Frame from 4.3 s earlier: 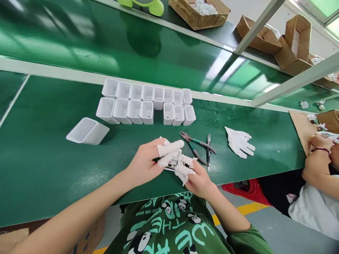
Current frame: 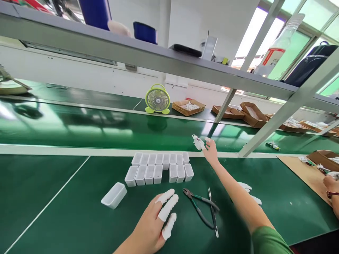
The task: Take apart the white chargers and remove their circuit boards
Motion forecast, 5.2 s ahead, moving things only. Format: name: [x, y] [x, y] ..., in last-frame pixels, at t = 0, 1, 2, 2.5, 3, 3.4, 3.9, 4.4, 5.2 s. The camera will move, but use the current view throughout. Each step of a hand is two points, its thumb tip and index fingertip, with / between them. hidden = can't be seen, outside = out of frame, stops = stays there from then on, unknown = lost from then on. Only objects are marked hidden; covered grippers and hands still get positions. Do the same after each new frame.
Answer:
white charger with loose plug cap: [199, 143] [153, 142] stops
white charger housing: [158, 174] [158, 174] [158, 174] [158, 174] [158, 174] [158, 174] [158, 174] [156, 174] [168, 190]
circuit board with white plug cap: hidden [232, 141] [232, 141] [232, 141] [232, 141] [232, 141] [232, 141] [232, 141] [220, 144]
left hand: [168, 213]/[176, 197] [176, 207]/[178, 194] [184, 225]/[190, 207] [186, 225]/[187, 209] [180, 212]/[183, 205] [176, 211]/[180, 199] [175, 205]/[178, 191] [157, 189]/[163, 180] [170, 200]/[173, 180]
right hand: [200, 141]/[201, 140] [198, 215]/[183, 198] outside outside/[164, 235] [195, 235]/[179, 196] [198, 236]/[178, 199] [197, 233]/[176, 207] [202, 184]/[201, 197] [220, 147]/[223, 145]

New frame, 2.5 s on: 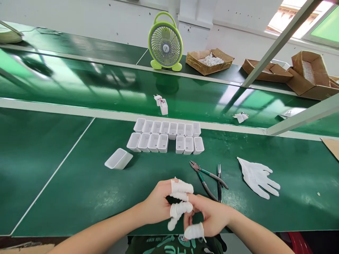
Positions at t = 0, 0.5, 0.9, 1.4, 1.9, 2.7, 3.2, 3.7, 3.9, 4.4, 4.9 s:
white charger housing: [163, 143] [163, 143] [163, 143] [163, 143] [163, 144] [174, 164] [175, 164] [175, 162] [177, 165] [184, 197] [181, 196]
circuit board with white plug cap: [289, 114] [289, 114] [289, 114] [289, 114] [289, 114] [246, 116] [239, 115] [222, 121] [231, 114] [202, 197] [199, 197]
left hand: [190, 205]/[193, 189] [185, 189]/[189, 182] [181, 187]/[187, 177] [181, 181]/[185, 168] [163, 160]/[170, 152] [176, 174]/[180, 156] [176, 172]/[177, 152] [175, 170]/[176, 150] [176, 173]/[177, 153] [187, 201]/[189, 177] [187, 200]/[190, 175]
right hand: [184, 247]/[168, 203] [199, 221]/[185, 173] [202, 226]/[183, 179] [202, 222]/[181, 186] [216, 167]/[212, 180] [246, 121]/[250, 118] [240, 120]/[244, 115] [222, 119]/[224, 116] [231, 122]/[232, 109] [201, 214]/[205, 177] [196, 214]/[203, 179]

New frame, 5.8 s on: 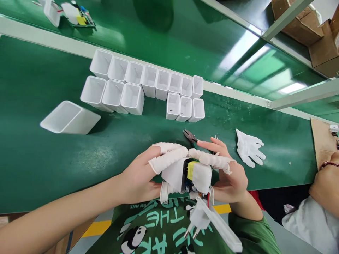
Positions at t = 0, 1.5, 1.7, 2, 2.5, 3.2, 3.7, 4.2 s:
white charger housing: [175, 175] [178, 190] [185, 163] [179, 161] [177, 163] [166, 157] [169, 159] [167, 156]
circuit board with white plug cap: [197, 180] [196, 207] [191, 178] hidden hidden hidden hidden [164, 172]
left hand: [182, 181]/[190, 152] [180, 205]/[199, 146] [177, 189]/[180, 127] [166, 157]/[187, 150] [164, 159]/[175, 160] [157, 145]/[164, 144] [161, 159]/[168, 158] [167, 145]/[170, 142]
right hand: [192, 187]/[200, 159] [198, 202]/[194, 195] [184, 169]/[184, 162] [177, 163]/[177, 156] [172, 168]/[176, 156] [178, 163]/[179, 167] [177, 162]/[169, 158] [172, 162]/[168, 162]

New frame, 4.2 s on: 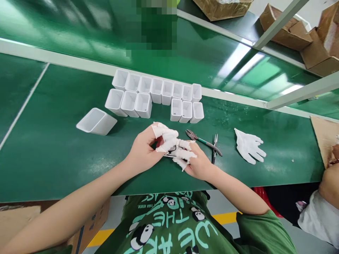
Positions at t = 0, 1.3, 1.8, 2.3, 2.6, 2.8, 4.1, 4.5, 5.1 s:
white charger housing: [172, 152] [239, 166] [243, 169] [242, 168] [221, 169] [204, 165] [175, 174] hidden hidden
circuit board with white plug cap: [172, 147] [249, 167] [255, 170] [254, 166] [224, 143] [200, 143] [163, 176] hidden hidden
left hand: [172, 141]/[175, 138] [173, 151]/[182, 148] unknown
right hand: [176, 159]/[173, 158] [236, 176]/[239, 170] [243, 176]/[270, 176] [244, 174]/[248, 170] [235, 172]/[227, 161] [216, 169]/[204, 156] [172, 185]/[179, 165] unknown

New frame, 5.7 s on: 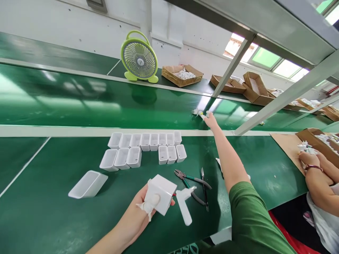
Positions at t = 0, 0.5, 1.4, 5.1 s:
white charger housing: [160, 195] [164, 195] [149, 185] [152, 213]
circuit board with white plug cap: [181, 200] [184, 206] [162, 196] hidden
circuit board with white plug cap: [200, 114] [199, 123] [197, 145] [197, 145]
left hand: [159, 190]/[168, 186] [162, 191]/[169, 186] [160, 194]/[156, 178] [158, 212]/[164, 188]

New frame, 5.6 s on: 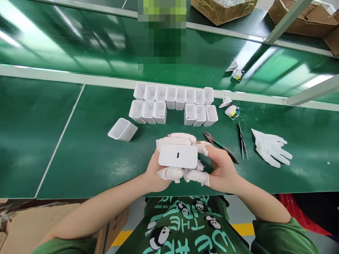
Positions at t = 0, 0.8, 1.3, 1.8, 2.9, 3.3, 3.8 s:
white charger housing: [178, 156] [209, 170] outside [283, 195] [224, 140] [252, 76] [240, 73]
circuit board with white plug cap: hidden [217, 154] outside [315, 200] [264, 84] [254, 62] [244, 57]
white charger housing: [190, 114] [190, 114] [190, 114] [190, 114] [190, 114] [190, 114] [190, 135]
left hand: [184, 172]/[195, 145] [212, 178]/[205, 161] [212, 179]/[207, 161] [209, 187]/[215, 169] [191, 162]/[197, 138] [190, 135]/[196, 118] [190, 146]/[203, 135]
right hand: [182, 178]/[181, 156] [211, 186]/[221, 163] [331, 239]/outside [278, 194]/[283, 183] [235, 139]/[222, 135] [249, 75]/[256, 64] [242, 119]/[235, 109]

